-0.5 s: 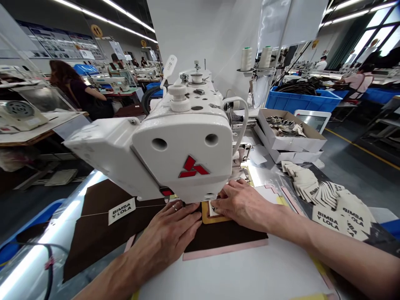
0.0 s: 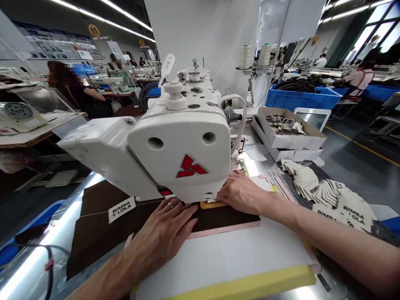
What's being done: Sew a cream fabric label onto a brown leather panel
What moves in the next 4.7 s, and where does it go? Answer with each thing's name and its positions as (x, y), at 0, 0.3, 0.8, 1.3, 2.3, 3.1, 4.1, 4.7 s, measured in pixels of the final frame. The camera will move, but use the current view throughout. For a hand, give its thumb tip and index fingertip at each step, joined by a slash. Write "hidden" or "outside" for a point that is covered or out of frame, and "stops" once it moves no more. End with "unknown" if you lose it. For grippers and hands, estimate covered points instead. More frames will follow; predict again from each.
cream fabric label: (212, 199) (212, 200) (212, 199) (201, 207) (200, 207) (198, 208) (200, 208) (201, 207)
brown leather panel: (219, 212) (219, 213) (219, 213) (208, 223) (204, 228) (202, 228) (203, 227) (205, 224)
left hand: (193, 220)/(199, 207) (190, 222)/(195, 209) (189, 228)/(194, 213) (186, 238)/(193, 218) (197, 230)/(208, 208) (195, 231)/(210, 210) stops
right hand: (215, 195)/(222, 199) (216, 195)/(225, 200) (220, 194)/(220, 196) (228, 220)/(219, 209) (210, 233)/(209, 215) (210, 230)/(212, 213) (230, 231)/(226, 212) (238, 212)/(235, 203)

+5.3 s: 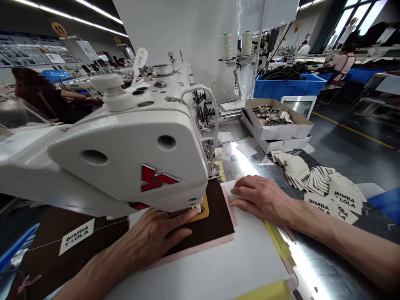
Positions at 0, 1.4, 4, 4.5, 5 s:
cream fabric label: (191, 208) (201, 216) stops
brown leather panel: (195, 225) (214, 239) (214, 239) (210, 230) (208, 227)
left hand: (187, 230)/(198, 209) (150, 263)/(161, 234) unknown
right hand: (234, 203)/(234, 197) (245, 196)/(242, 192) (202, 166)/(203, 168) (240, 214)/(227, 205) (236, 221)/(232, 225)

